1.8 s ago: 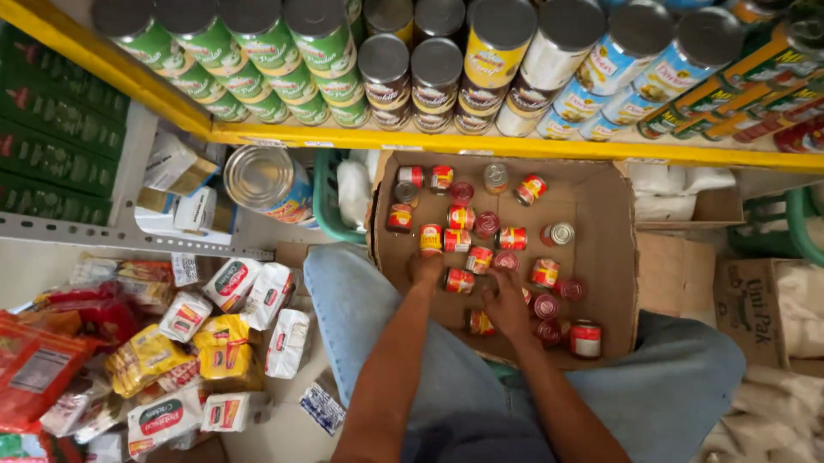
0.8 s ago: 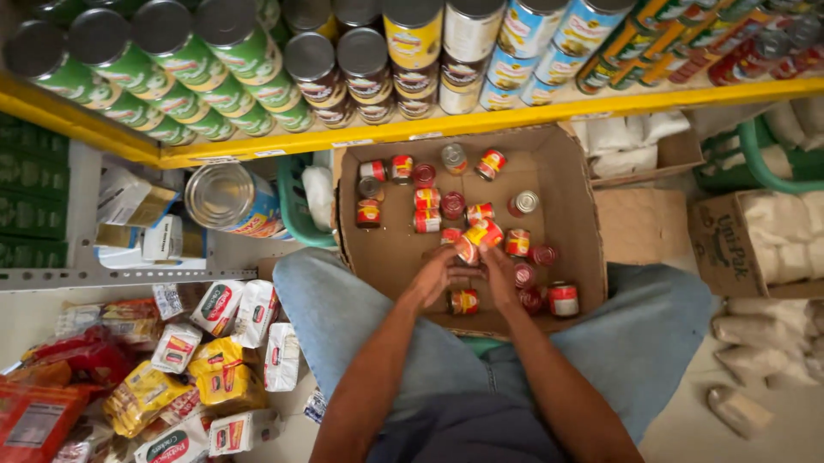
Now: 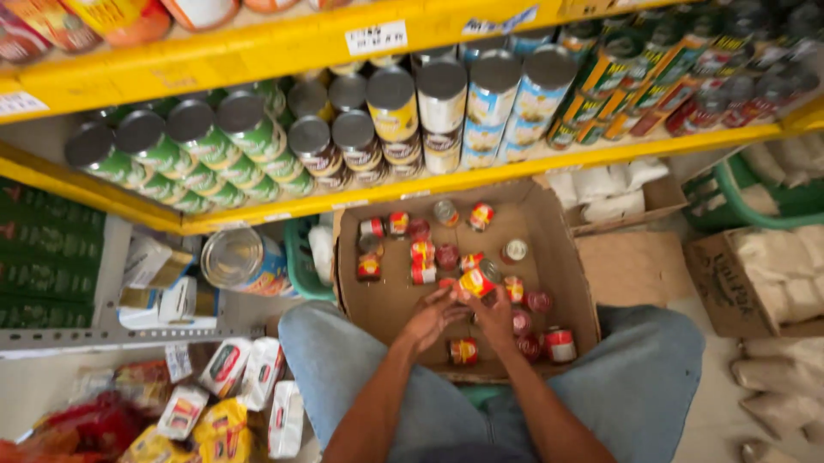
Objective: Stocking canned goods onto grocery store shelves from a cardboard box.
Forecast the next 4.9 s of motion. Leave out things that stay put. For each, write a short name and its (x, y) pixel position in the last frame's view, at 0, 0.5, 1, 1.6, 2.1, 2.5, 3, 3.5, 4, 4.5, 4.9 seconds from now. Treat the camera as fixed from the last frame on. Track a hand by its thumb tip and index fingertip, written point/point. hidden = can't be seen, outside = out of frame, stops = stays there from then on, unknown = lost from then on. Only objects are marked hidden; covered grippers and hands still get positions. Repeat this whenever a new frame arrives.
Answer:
red and yellow can with silver lid: (479, 279) (561, 162) outside outside hidden hidden hidden hidden hidden hidden hidden
left hand: (453, 293)/(462, 287) (511, 183)/(522, 168) outside outside outside outside outside (478, 179)/(495, 149) (410, 287)/(411, 280) (431, 301)/(427, 299) (434, 308)/(431, 307)
right hand: (467, 293)/(476, 282) (529, 192)/(575, 128) outside outside outside outside outside (625, 124)/(621, 99) (484, 258)/(481, 241) (479, 297)/(474, 284) (478, 305)/(471, 292)

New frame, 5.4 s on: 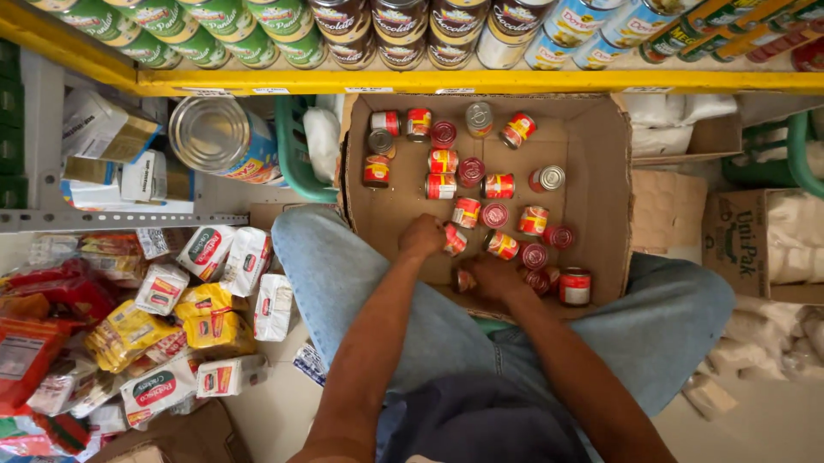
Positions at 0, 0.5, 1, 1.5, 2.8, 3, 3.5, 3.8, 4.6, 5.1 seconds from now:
red and yellow can with silver lid: (479, 120) (479, 120) (479, 120) (479, 120) (500, 205) (514, 209) (605, 158) outside hidden hidden
small red and yellow can: (453, 239) (460, 233) (460, 233) (461, 233) (484, 262) stops
small red and yellow can: (465, 278) (466, 257) (463, 278) stops
left hand: (443, 233)/(440, 229) (448, 236)/(442, 234) (448, 235)/(443, 234) (452, 226)/(447, 228) (465, 209)/(469, 211) (480, 216)/(483, 204) (571, 180)/(580, 148) outside unknown
right hand: (463, 295)/(457, 269) (468, 278)/(468, 247) (480, 236)/(484, 223) (478, 144)/(482, 107) (525, 215)/(531, 197) (547, 211)/(546, 196) (586, 192)/(614, 159) outside unknown

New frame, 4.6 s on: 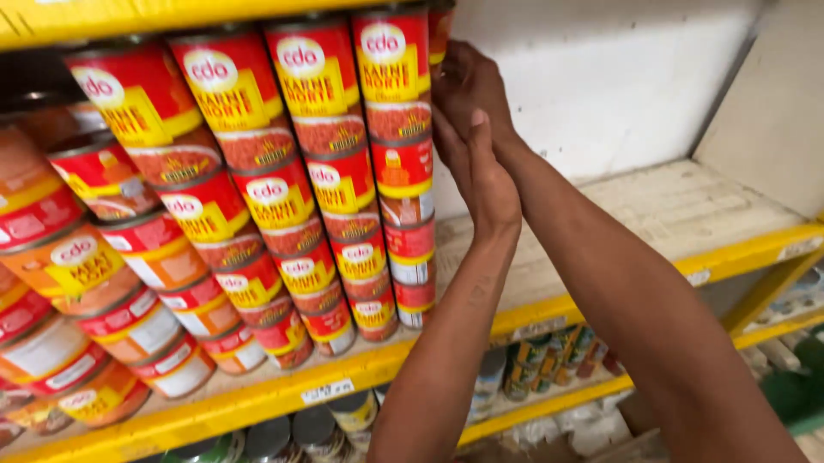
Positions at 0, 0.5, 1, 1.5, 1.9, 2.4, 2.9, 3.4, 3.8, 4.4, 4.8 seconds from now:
small red can with white label panel: outside outside outside outside outside outside outside outside outside (586, 363) (465, 254)
left hand: (480, 113)/(429, 92) (450, 119)/(438, 104) (605, 270)/(535, 198) outside outside outside outside outside outside (548, 399)/(522, 343) (518, 254)/(465, 233)
right hand: (427, 74)/(431, 46) (415, 84)/(427, 72) (536, 167)/(523, 156) outside outside outside outside outside outside (554, 371)/(570, 321) (490, 238)/(504, 207)

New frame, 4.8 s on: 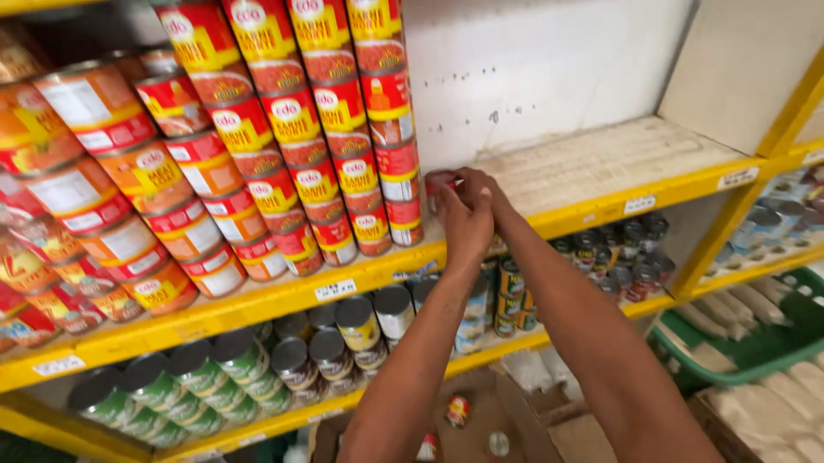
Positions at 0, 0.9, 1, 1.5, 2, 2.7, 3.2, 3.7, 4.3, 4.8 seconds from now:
small red can with white label panel: (440, 189) (415, 179) stops
small red and yellow can with red lid: outside outside outside outside outside outside outside outside (498, 424) (486, 206)
left hand: (486, 191)/(444, 179) (483, 203)/(460, 180) (497, 220)/(480, 192) (523, 303)/(497, 258) (487, 407)/(480, 365) outside outside outside (486, 442)/(494, 434) (469, 238)/(478, 223)
right hand: (464, 181)/(475, 156) (490, 193)/(494, 169) (492, 207)/(495, 184) (479, 266)/(478, 229) (484, 352)/(487, 304) outside/(535, 462) outside outside (501, 449)/(510, 403) (481, 236)/(496, 184)

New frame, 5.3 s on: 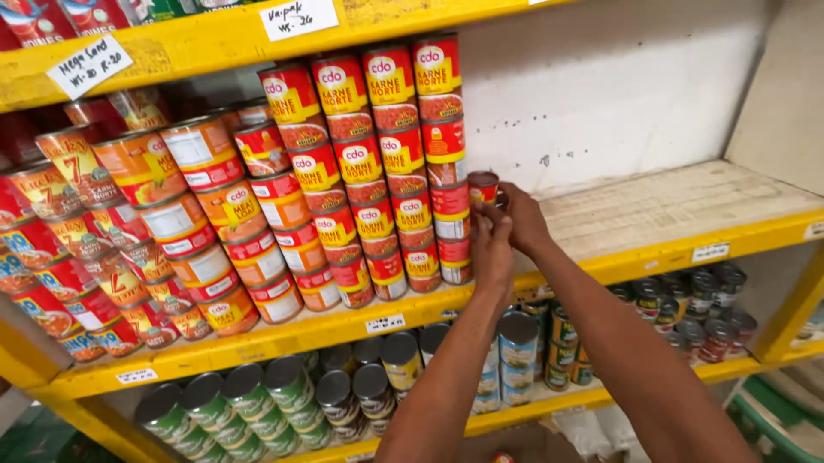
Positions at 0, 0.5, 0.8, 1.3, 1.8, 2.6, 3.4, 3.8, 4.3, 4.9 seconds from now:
small red and yellow can with red lid: (483, 190) (473, 195) (469, 202) (469, 202) (469, 202) (469, 202) (469, 202) (469, 202) (469, 202) hidden
small red and yellow can with red lid: outside outside outside outside outside outside outside outside (541, 396) (503, 161)
left hand: (506, 219)/(479, 203) (511, 225)/(481, 213) (540, 251)/(525, 234) (556, 337)/(550, 301) outside outside outside outside (528, 425)/(515, 379) (528, 217)/(489, 181)
right hand: (478, 205)/(490, 187) (473, 218)/(481, 207) (516, 269)/(520, 259) (539, 302)/(540, 266) (557, 334)/(555, 304) outside outside outside (531, 422)/(543, 370) (496, 181)/(510, 151)

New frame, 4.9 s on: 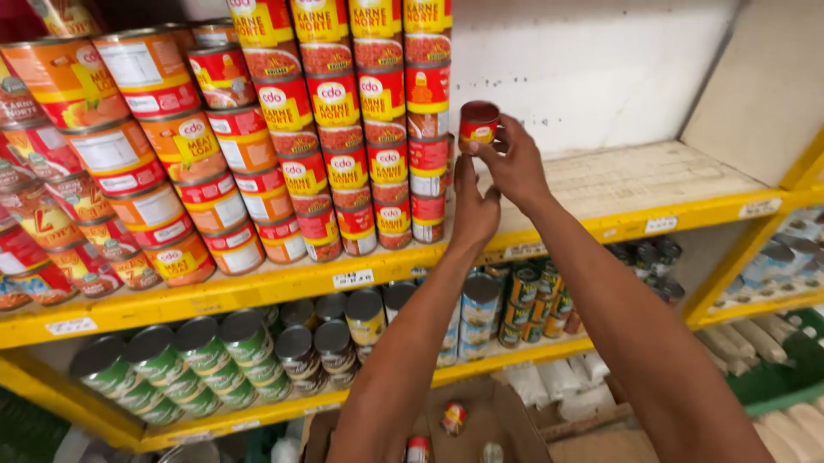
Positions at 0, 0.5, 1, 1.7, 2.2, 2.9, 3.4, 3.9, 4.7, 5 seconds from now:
small red and yellow can with red lid: (479, 126) (450, 127) hidden hidden hidden hidden hidden hidden hidden hidden
small red and yellow can with red lid: outside outside outside outside outside outside outside outside (498, 409) (521, 306)
left hand: (498, 186)/(462, 146) (489, 186)/(446, 161) (513, 217)/(504, 206) (494, 377)/(486, 345) outside outside outside outside (477, 418)/(495, 413) (487, 318)/(506, 302)
right hand: (470, 146)/(486, 116) (442, 144)/(447, 122) (497, 178)/(493, 178) (514, 358)/(509, 330) outside outside outside outside/(483, 447) (499, 434)/(516, 378) (506, 329)/(521, 281)

